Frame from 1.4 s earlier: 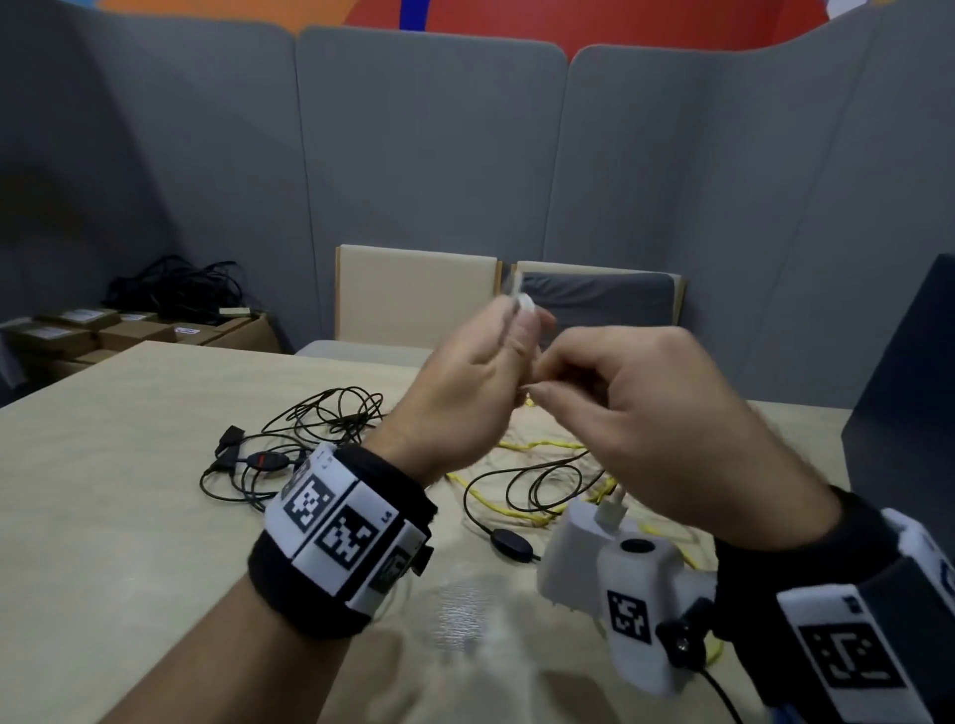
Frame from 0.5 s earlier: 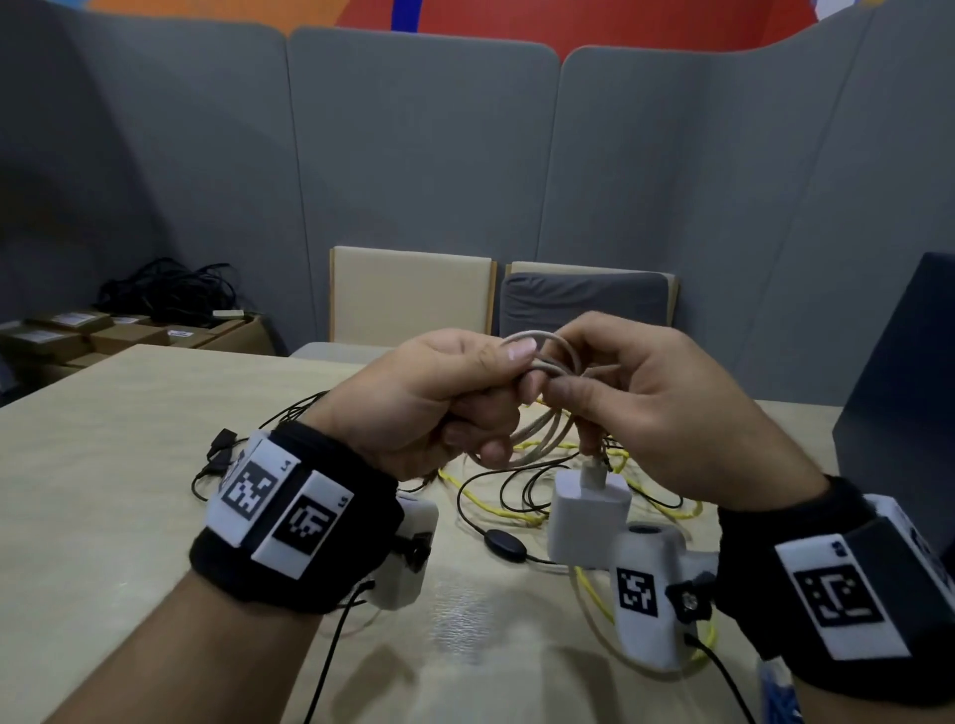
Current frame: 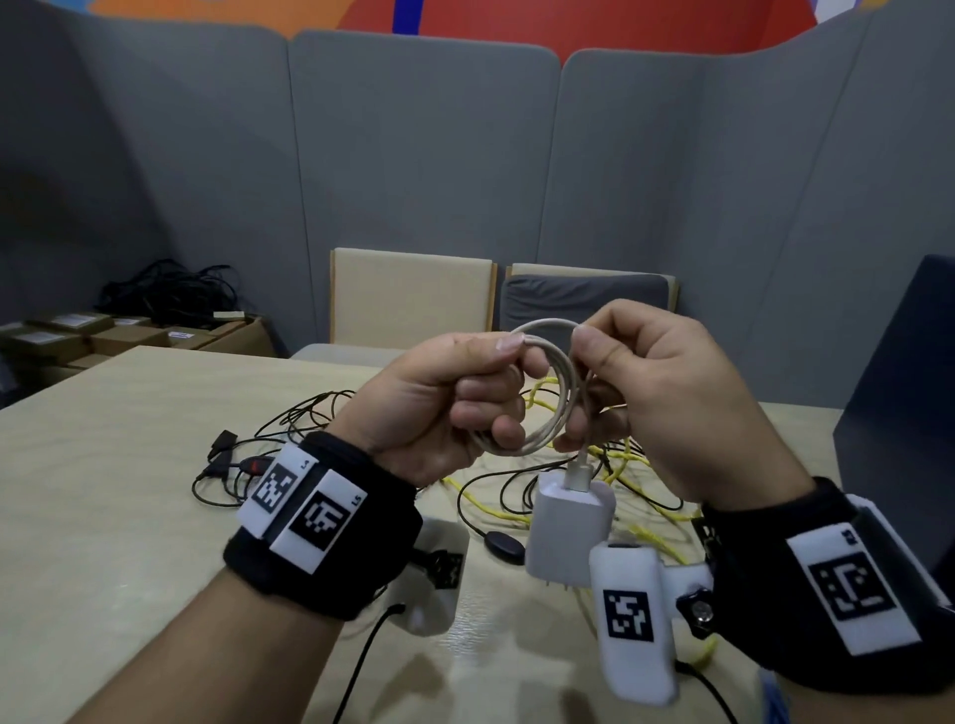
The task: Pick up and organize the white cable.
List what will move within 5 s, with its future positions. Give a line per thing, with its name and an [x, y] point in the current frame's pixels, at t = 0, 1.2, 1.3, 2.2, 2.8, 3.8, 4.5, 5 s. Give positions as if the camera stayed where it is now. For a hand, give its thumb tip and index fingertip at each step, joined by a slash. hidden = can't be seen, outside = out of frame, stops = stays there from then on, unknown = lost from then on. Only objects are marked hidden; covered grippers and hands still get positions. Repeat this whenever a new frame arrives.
white cable with charger plug: [555, 430] [529, 395] [534, 395] [538, 445] [546, 444] [536, 416] [520, 416] [543, 417]
left hand: [532, 347]/[551, 369] [485, 303]/[491, 324] [490, 305]/[496, 326] [527, 353]/[522, 379] [531, 351]/[537, 379] [498, 322]/[503, 341] [496, 315]/[493, 327] [513, 316]/[513, 322]
right hand: [572, 327]/[576, 363] [605, 301]/[625, 321] [575, 324]/[620, 335] [589, 301]/[574, 341] [564, 368]/[616, 395] [604, 373]/[597, 402] [528, 357]/[538, 362] [566, 348]/[528, 365]

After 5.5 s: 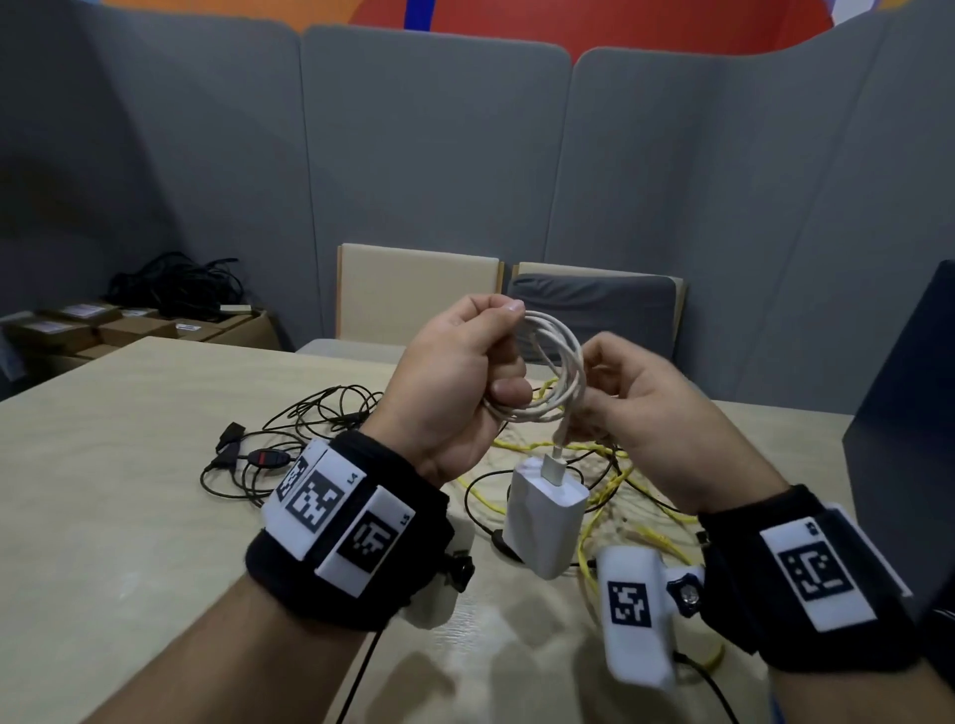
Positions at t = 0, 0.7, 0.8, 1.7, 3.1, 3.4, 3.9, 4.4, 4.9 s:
white cable with charger plug: [554, 412] [551, 405] [550, 402] [573, 429] [548, 404] [529, 376] [527, 370] [529, 405] [563, 394]
left hand: [513, 310]/[508, 316] [544, 319]/[534, 298] [563, 357]/[546, 299] [569, 392]/[561, 321] [534, 369]/[523, 284] [483, 311]/[465, 286] [473, 303]/[460, 297] [508, 324]/[507, 316] [527, 338]/[565, 293]
right hand: [557, 391]/[562, 390] [553, 344]/[549, 338] [562, 334]/[559, 330] [580, 394]/[556, 367] [548, 399]/[531, 401] [584, 366]/[586, 401] [672, 388]/[681, 419] [531, 354]/[560, 362] [549, 345]/[557, 350]

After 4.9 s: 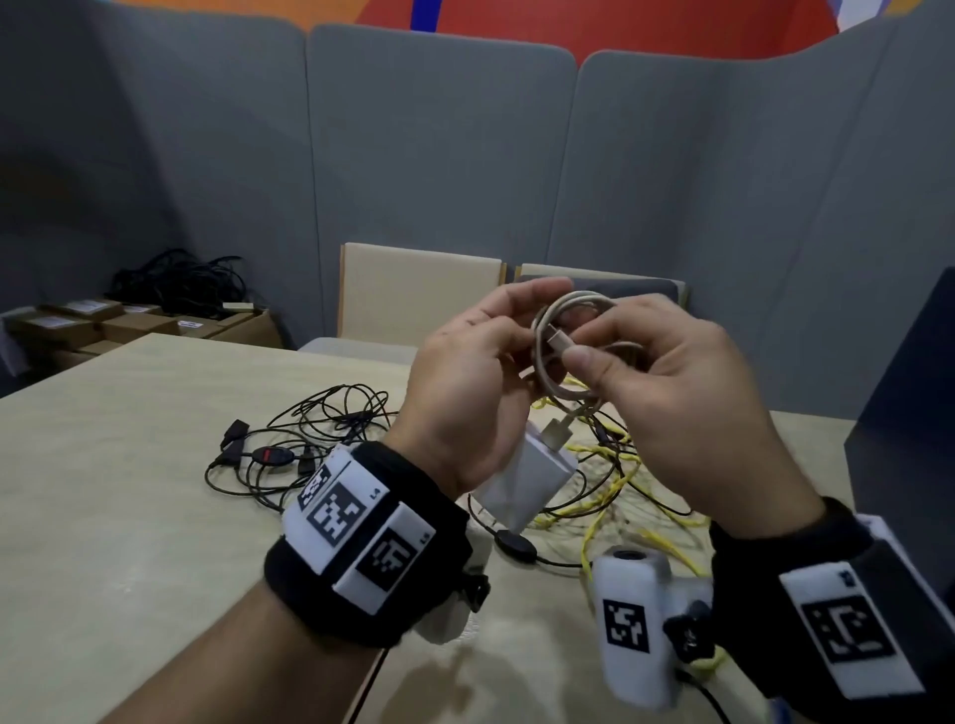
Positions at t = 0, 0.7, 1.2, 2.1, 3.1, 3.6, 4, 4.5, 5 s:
white cable with charger plug: [570, 396] [571, 417] [550, 411] [537, 383] [559, 388] [578, 415] [581, 413] [572, 394] [567, 376]
left hand: [534, 339]/[573, 295] [569, 325]/[563, 333] [533, 324]/[545, 321] [517, 325]/[505, 288] [503, 347]/[509, 303] [563, 339]/[565, 299] [563, 355]/[563, 295] [548, 332]/[561, 293] [542, 314]/[539, 272]
right hand: [557, 347]/[565, 351] [551, 344]/[605, 357] [542, 405]/[540, 398] [501, 404]/[528, 399] [557, 446]/[605, 414] [594, 362]/[600, 339] [600, 359]/[605, 334] [575, 375]/[612, 323] [547, 388]/[599, 343]

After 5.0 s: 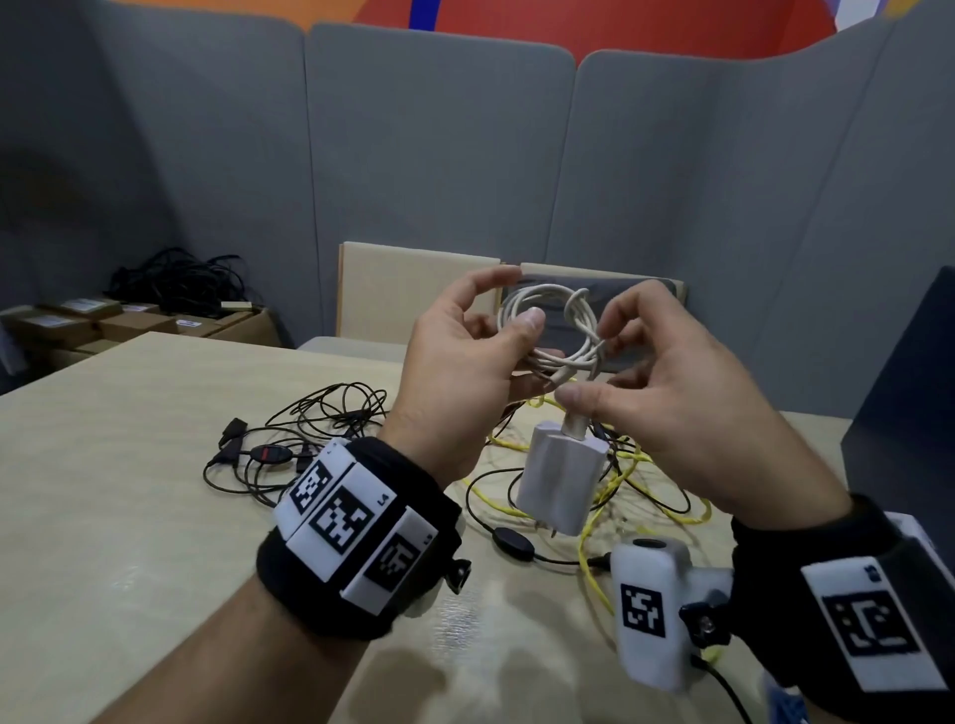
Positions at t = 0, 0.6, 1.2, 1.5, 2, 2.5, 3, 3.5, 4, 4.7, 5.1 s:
white cable with charger plug: [564, 373] [572, 390] [573, 402] [572, 405] [559, 411] [572, 400] [583, 408] [570, 407] [489, 386] [551, 441] [588, 622]
left hand: [539, 311]/[536, 270] [555, 341]/[572, 295] [540, 340]/[549, 299] [540, 342]/[535, 323] [551, 349]/[549, 347] [559, 326]/[557, 316] [571, 342]/[555, 314] [550, 339]/[545, 321] [476, 322]/[465, 299] [532, 355]/[547, 353] [590, 525]/[581, 509]
right hand: [544, 386]/[596, 340] [575, 376]/[590, 387] [691, 267]/[702, 368] [729, 260]/[701, 331] [572, 361]/[577, 352] [569, 373]/[577, 367] [619, 347]/[585, 330] [534, 381]/[540, 358] [553, 396]/[563, 426] [549, 409]/[562, 457] [606, 553]/[589, 561]

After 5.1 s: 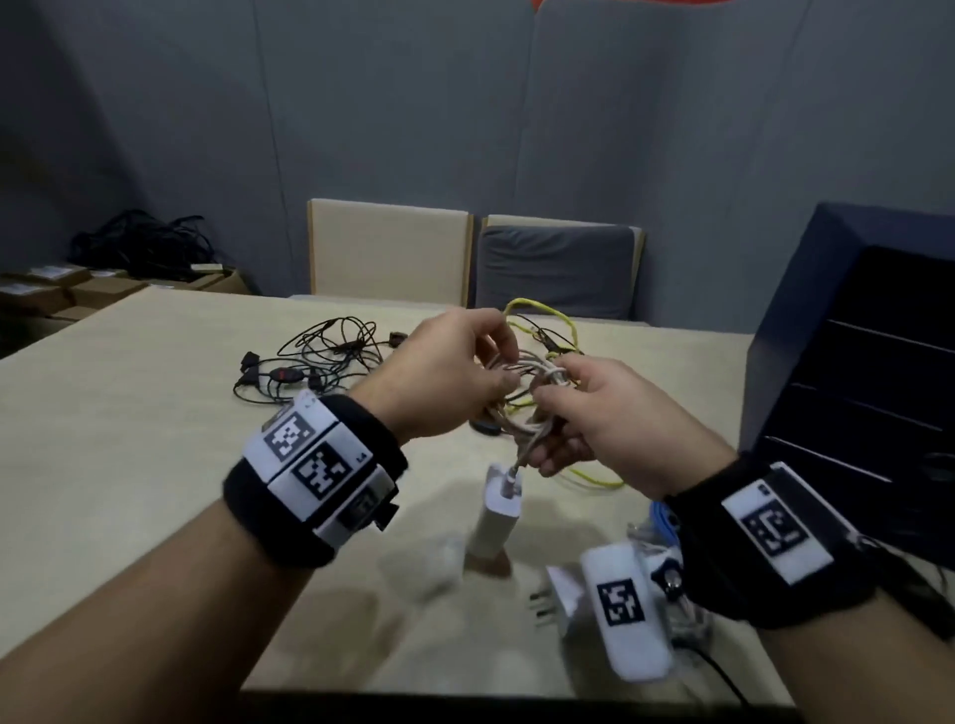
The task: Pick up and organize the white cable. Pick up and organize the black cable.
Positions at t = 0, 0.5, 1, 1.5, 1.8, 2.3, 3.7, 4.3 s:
white cable with charger plug: [524, 424] [555, 539] [561, 538] [534, 541] stops
black cable with connectors: [328, 354] [328, 354] [328, 354] [328, 354] [328, 354] [328, 354] [459, 211] [485, 374]
left hand: [527, 376]/[520, 364] [542, 588]/[551, 502] [558, 563]/[560, 511] [568, 537]/[559, 498] [518, 512]/[508, 474] [294, 454]/[290, 441] [398, 245]/[397, 212] [424, 271]/[431, 297]
right hand: [539, 395]/[528, 402] [574, 507]/[586, 516] [578, 505]/[595, 503] [613, 465]/[622, 475] [570, 457]/[583, 470] [395, 426]/[413, 428] [448, 77]/[430, 132] [525, 238]/[507, 234]

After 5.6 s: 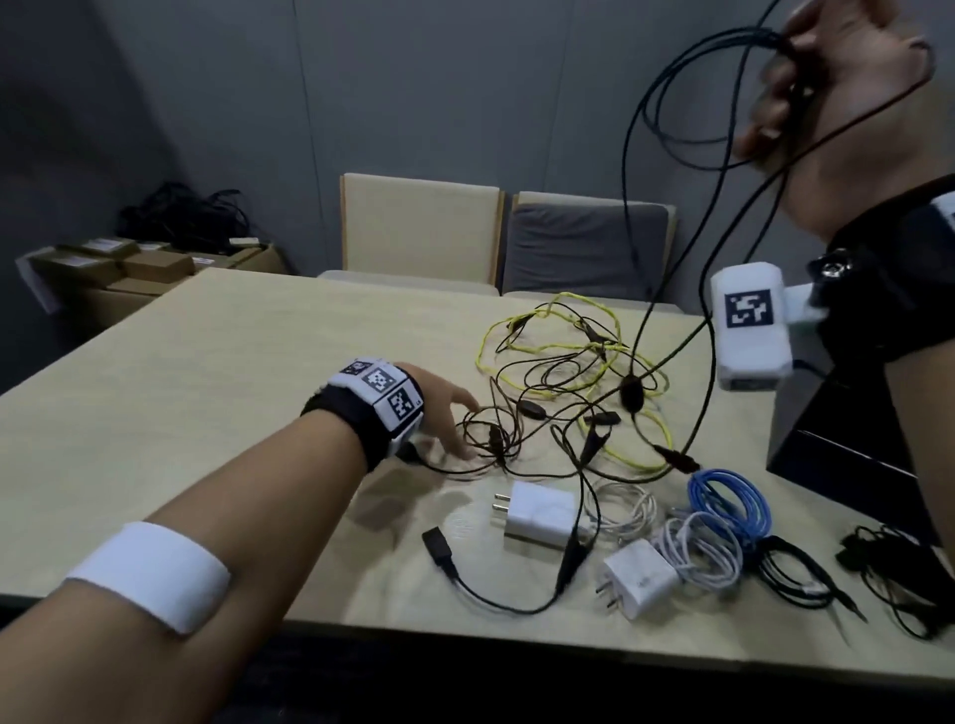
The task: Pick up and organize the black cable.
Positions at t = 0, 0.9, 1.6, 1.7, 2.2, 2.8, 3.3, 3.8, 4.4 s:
black cable with connectors: [679, 261] [646, 274] [637, 244] [638, 240] hidden hidden [589, 325] [645, 291] [624, 242]
black cable with inline control: [477, 440] [485, 430] [516, 420] stops
left hand: [470, 455]/[469, 414] [464, 465]/[475, 413] [541, 328]/[545, 280] [590, 281]/[580, 225] unknown
right hand: [817, 9]/[807, 39] [775, 49]/[750, 82] [737, 22]/[706, 65] outside/[716, 34] unknown

